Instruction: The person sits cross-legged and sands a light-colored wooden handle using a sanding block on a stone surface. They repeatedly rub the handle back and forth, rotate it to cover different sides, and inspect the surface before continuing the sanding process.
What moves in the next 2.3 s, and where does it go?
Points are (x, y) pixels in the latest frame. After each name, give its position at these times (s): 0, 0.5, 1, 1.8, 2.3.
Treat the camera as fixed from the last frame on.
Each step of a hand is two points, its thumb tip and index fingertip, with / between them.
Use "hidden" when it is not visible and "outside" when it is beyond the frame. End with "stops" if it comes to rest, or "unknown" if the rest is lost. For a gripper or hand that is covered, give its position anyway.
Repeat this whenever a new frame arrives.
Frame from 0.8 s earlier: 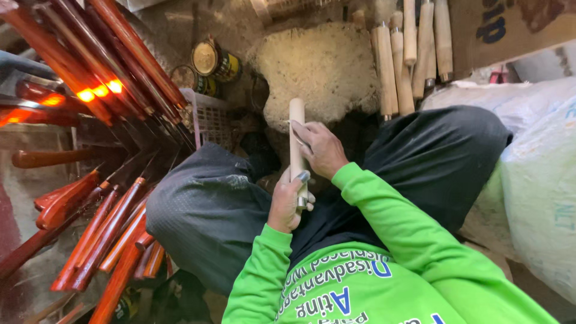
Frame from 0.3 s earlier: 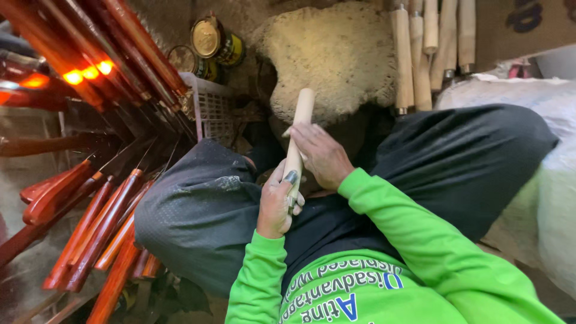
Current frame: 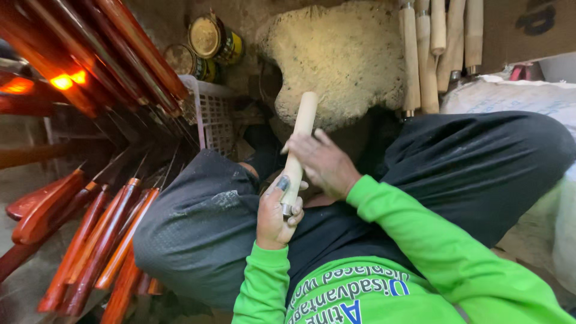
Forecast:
small piece of sandpaper: (287, 148) (289, 139) (296, 123) (292, 97) hidden
left hand: (283, 180)/(296, 170) (285, 184)/(298, 170) (286, 183)/(299, 170) (306, 189)/(289, 168) (306, 195)/(292, 167)
right hand: (307, 168)/(294, 148) (308, 151)/(293, 126) (311, 141)/(300, 128) (309, 122)/(296, 98) (300, 134)/(290, 114)

